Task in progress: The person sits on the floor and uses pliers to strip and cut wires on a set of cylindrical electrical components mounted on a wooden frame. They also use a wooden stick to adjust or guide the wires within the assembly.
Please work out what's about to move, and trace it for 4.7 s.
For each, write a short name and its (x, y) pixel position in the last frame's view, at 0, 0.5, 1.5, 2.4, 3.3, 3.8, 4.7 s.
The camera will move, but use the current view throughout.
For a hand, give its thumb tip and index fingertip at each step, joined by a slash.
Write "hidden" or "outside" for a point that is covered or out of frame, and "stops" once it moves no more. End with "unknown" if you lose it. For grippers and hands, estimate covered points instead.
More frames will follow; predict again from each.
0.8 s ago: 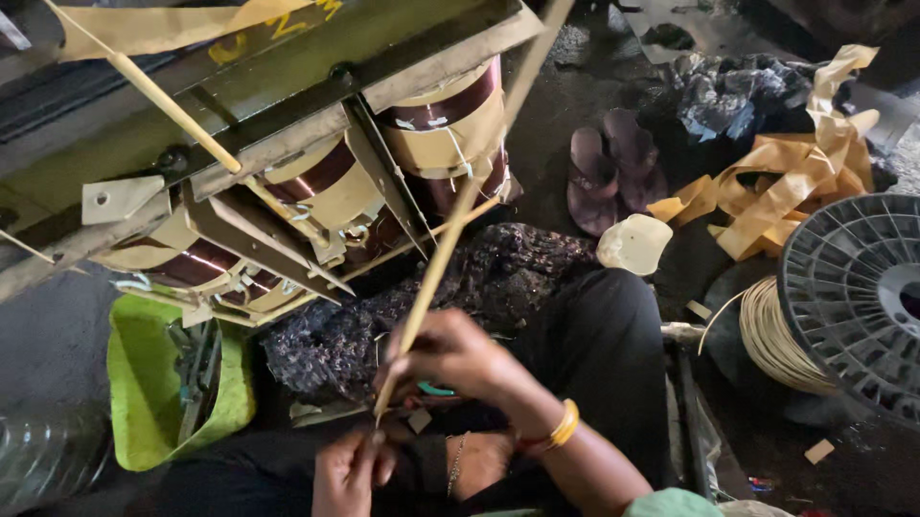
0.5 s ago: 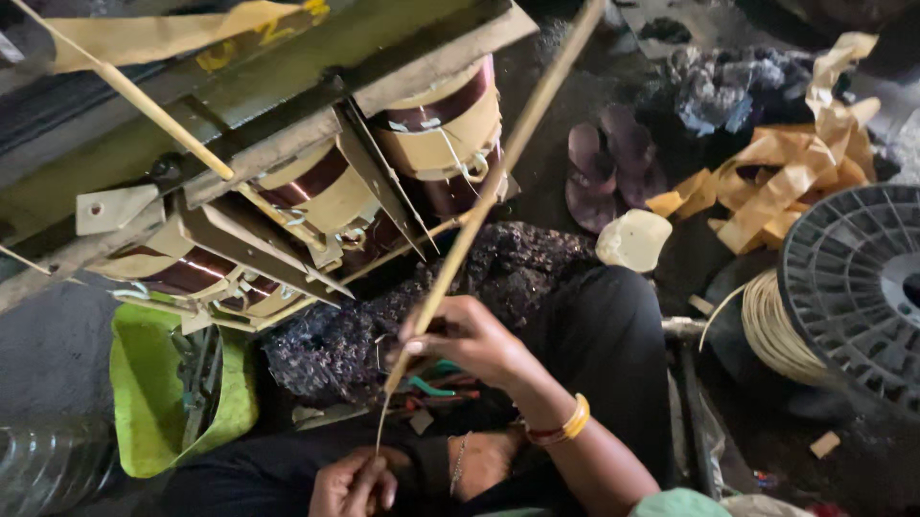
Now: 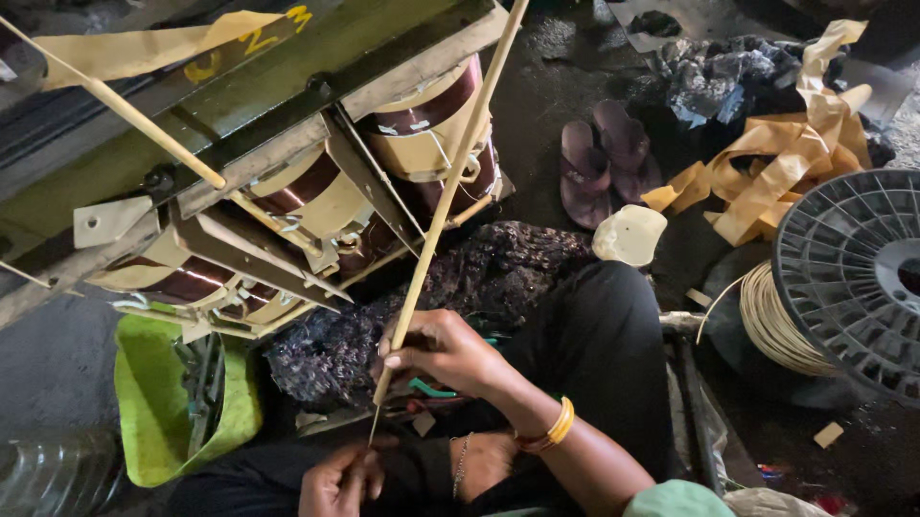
tan stick-like sleeve with wire inside: (447, 198) (443, 216) (446, 265) (238, 307) (546, 177) (530, 184) (522, 192)
left hand: (370, 457)/(389, 448) (357, 467)/(369, 445) (318, 505)/(327, 465) (60, 329)/(144, 280) (420, 275)/(420, 262) (420, 248)/(420, 243) (419, 247)/(417, 243)
right hand: (392, 362)/(387, 357) (380, 378)/(376, 373) (362, 388)/(361, 389) (368, 350)/(364, 331) (586, 152)/(575, 154) (579, 158)/(571, 159) (476, 217)/(476, 209)

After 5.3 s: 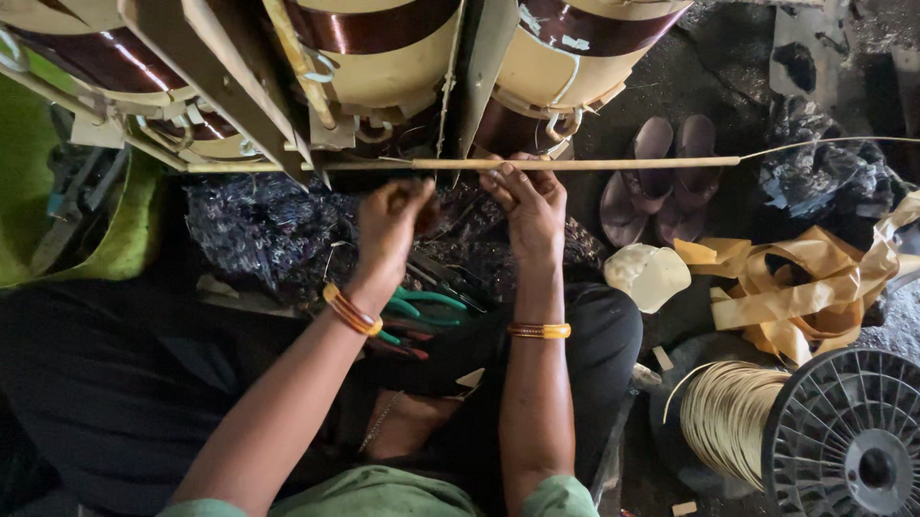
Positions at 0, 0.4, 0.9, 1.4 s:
tan stick-like sleeve with wire inside: (575, 165) (585, 166) (600, 159) (693, 134)
left hand: (436, 187)/(439, 190) (485, 196)/(505, 153) (478, 191)/(501, 159) (480, 189)/(504, 164)

